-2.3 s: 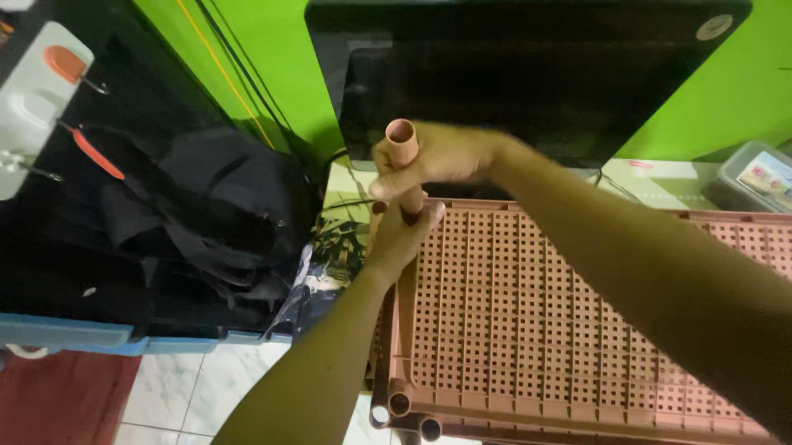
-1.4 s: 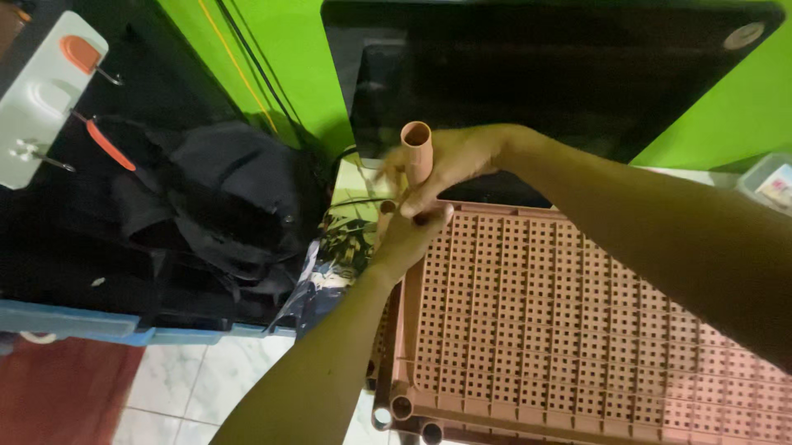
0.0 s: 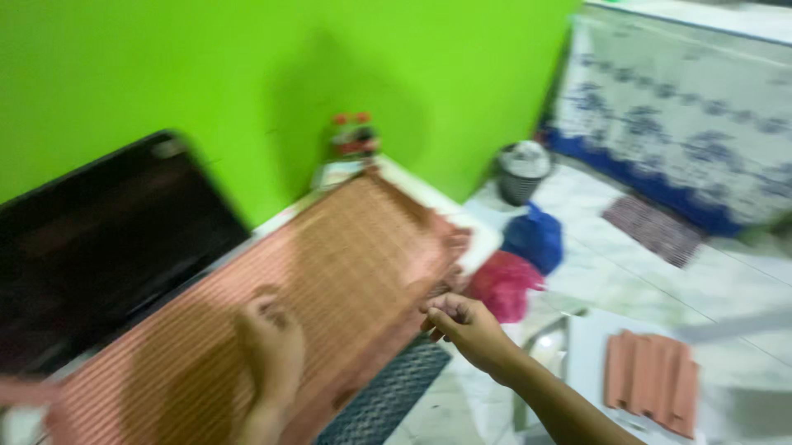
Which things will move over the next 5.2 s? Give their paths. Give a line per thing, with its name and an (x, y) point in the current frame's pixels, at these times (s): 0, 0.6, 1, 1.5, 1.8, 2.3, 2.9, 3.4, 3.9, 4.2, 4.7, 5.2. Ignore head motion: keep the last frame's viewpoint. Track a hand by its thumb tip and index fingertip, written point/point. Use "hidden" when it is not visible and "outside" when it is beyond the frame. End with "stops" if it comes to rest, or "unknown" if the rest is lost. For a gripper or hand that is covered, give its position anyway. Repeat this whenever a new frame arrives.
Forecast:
pink plastic tube: hidden hidden hidden (602, 291) (600, 295) (609, 287) (490, 219) (173, 418) outside outside outside outside
left hand: (278, 307)/(267, 301) (617, 237)/(613, 234) (602, 272)/(592, 271) (598, 288)/(580, 279) (595, 286)/(582, 281) (576, 272)/(568, 274) (478, 206)/(483, 212) outside/(141, 432) outside outside outside outside
right hand: (431, 313)/(424, 313) (629, 254)/(619, 255) (620, 281)/(627, 277) (599, 292)/(616, 292) (595, 292)/(611, 296) (609, 275)/(621, 274) (488, 198)/(490, 196) (164, 422)/(156, 392) outside outside outside outside

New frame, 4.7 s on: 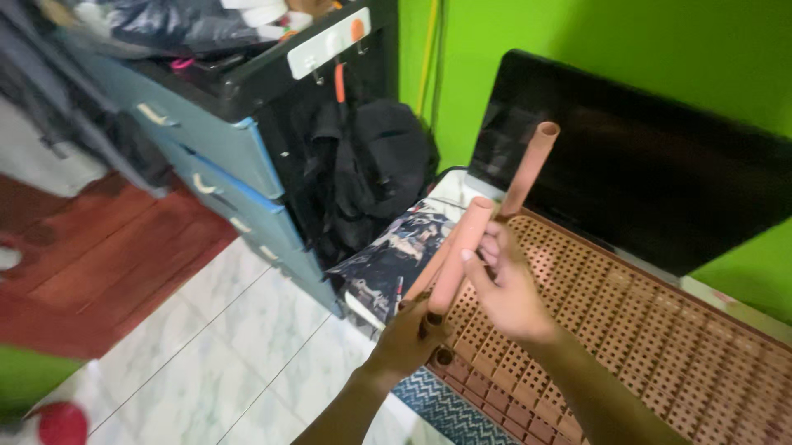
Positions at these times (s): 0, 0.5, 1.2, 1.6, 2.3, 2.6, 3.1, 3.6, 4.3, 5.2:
pink plastic tube: (459, 256) (446, 276) (438, 300) (437, 300) (438, 280) (441, 276) (436, 303) (435, 297) (436, 304) (442, 301)
left hand: (450, 327)/(442, 310) (443, 325)/(435, 303) (447, 327)/(437, 307) (444, 321)/(439, 295) (454, 308)/(445, 285) (452, 311)/(445, 292) (451, 303)/(450, 284) (444, 311)/(446, 303) (450, 319)/(445, 304) (456, 320)/(448, 305)
right hand: (464, 254)/(469, 225) (450, 278)/(456, 242) (435, 311)/(445, 277) (436, 311)/(444, 262) (438, 300)/(440, 267) (441, 299)/(448, 263) (432, 318)/(446, 293) (401, 324)/(402, 299) (403, 301)/(416, 310) (422, 328)/(422, 310)

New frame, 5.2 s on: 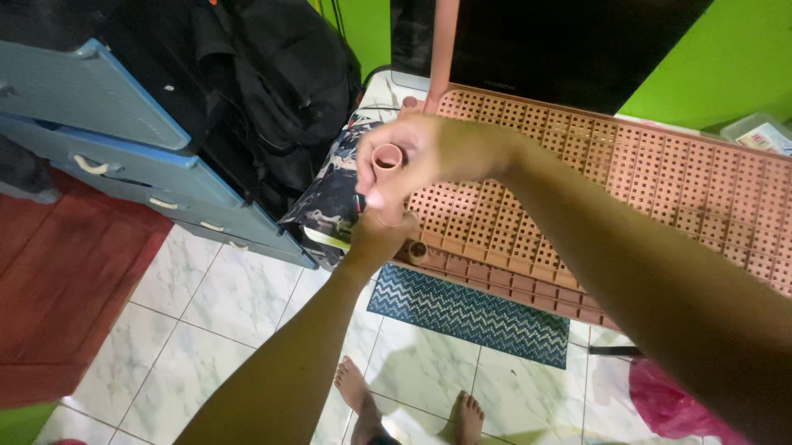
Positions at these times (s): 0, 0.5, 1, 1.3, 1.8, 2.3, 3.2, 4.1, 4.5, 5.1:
pink plastic tube: (443, 43) (443, 43) (443, 43) (443, 43) (443, 43) (443, 43) (435, 19) outside outside outside
pink plastic tube: (387, 177) (383, 170) (378, 181) (387, 175) (390, 175) (380, 191) (392, 134) outside hidden hidden
pink perforated shelf panel: (613, 204) (613, 204) (613, 204) (613, 204) (613, 204) (613, 204) (620, 208) (635, 92) (740, 61) (776, 105)
left hand: (413, 216)/(403, 207) (409, 214)/(399, 208) (408, 208)/(400, 190) (415, 204)/(409, 187) (416, 214)/(412, 202) (418, 221)/(410, 201) (425, 200)/(416, 165) (477, 21)/outside outside outside
right hand: (373, 204)/(370, 193) (340, 176)/(380, 185) (335, 174)/(377, 187) (349, 178)/(390, 192) (349, 177)/(376, 191) (351, 163)/(367, 192) (351, 97)/(368, 115) unknown

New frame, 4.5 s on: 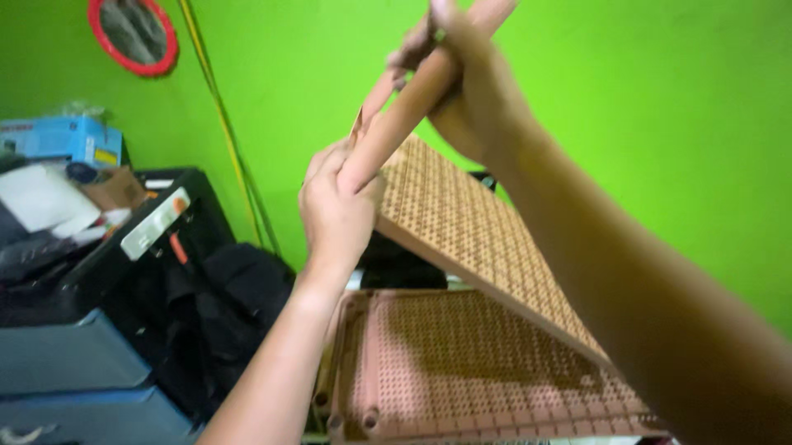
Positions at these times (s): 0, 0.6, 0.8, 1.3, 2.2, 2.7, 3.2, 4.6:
pink plastic tube: (381, 94) (408, 74) (402, 84) (388, 119) (404, 110) (396, 112) (391, 136) (367, 175)
pink plastic tube: (421, 93) (401, 139) (402, 144) (410, 158) (423, 195) (417, 167) (409, 195) (373, 252)
pink perforated shelf panel: (489, 241) (510, 255) (513, 263) (526, 284) (514, 286) (496, 276) (520, 297) (514, 301)
left hand: (372, 177)/(360, 148) (375, 212)/(338, 178) (322, 197)/(334, 191) (358, 215)/(373, 204) (373, 231)/(383, 229) (369, 216)/(376, 211) (377, 234)/(382, 231) (353, 281)/(368, 274)
right hand: (444, 5)/(425, 32) (361, 143)/(364, 145) (361, 130)/(376, 141) (376, 148)/(394, 180) (383, 181)/(386, 194) (394, 185)/(407, 190) (371, 190)/(377, 204) (330, 272)/(343, 274)

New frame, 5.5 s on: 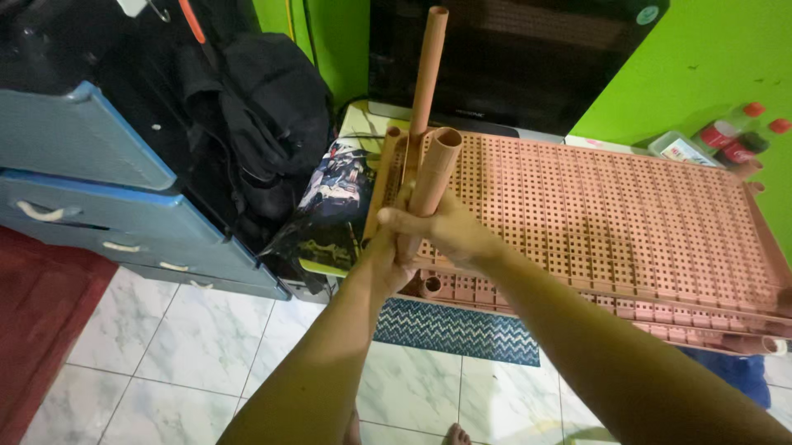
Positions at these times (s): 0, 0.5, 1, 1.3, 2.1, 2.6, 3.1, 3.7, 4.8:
pink plastic tube: (428, 72) (429, 80) (450, 79) (449, 84) (432, 76) (417, 83) (420, 81) (415, 83) (421, 82)
pink plastic tube: (427, 198) (425, 207) (436, 200) (433, 202) (435, 188) (407, 199) (405, 202) (380, 218) (404, 211)
pink perforated shelf panel: (588, 229) (594, 232) (606, 248) (604, 250) (632, 238) (597, 231) (596, 233) (587, 235) (592, 241)
left hand: (400, 204)/(426, 208) (405, 212)/(429, 203) (405, 210)/(431, 201) (405, 211)/(425, 207) (406, 204)/(433, 204) (399, 211)/(429, 209) (399, 215)/(421, 204) (388, 219)/(412, 213) (397, 228)/(409, 216)
right hand: (382, 216)/(392, 212) (394, 193)/(412, 203) (402, 176)/(417, 190) (405, 196)/(416, 203) (420, 164)/(425, 185) (387, 172)/(407, 183) (375, 171)/(385, 176) (375, 136)/(423, 184) (459, 129)/(413, 186)

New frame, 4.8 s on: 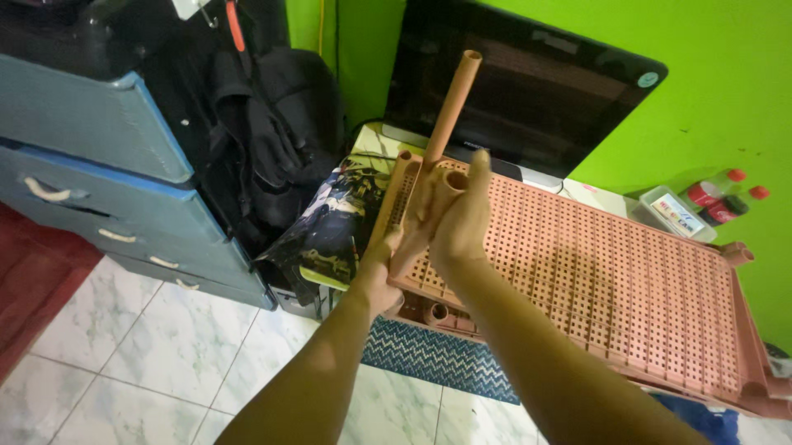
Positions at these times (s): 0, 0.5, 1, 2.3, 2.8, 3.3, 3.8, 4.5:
pink plastic tube: (452, 108) (458, 107) (491, 112) hidden hidden hidden hidden hidden
pink plastic tube: (427, 225) (404, 252) (408, 258) hidden hidden hidden hidden hidden
pink perforated shelf panel: (582, 278) (570, 274) (556, 267) stops
left hand: (405, 242)/(417, 232) (382, 223)/(397, 233) (386, 173)/(400, 175) outside outside outside outside outside
right hand: (486, 155)/(435, 203) (418, 186)/(377, 234) (486, 216)/(452, 232) outside outside outside outside outside

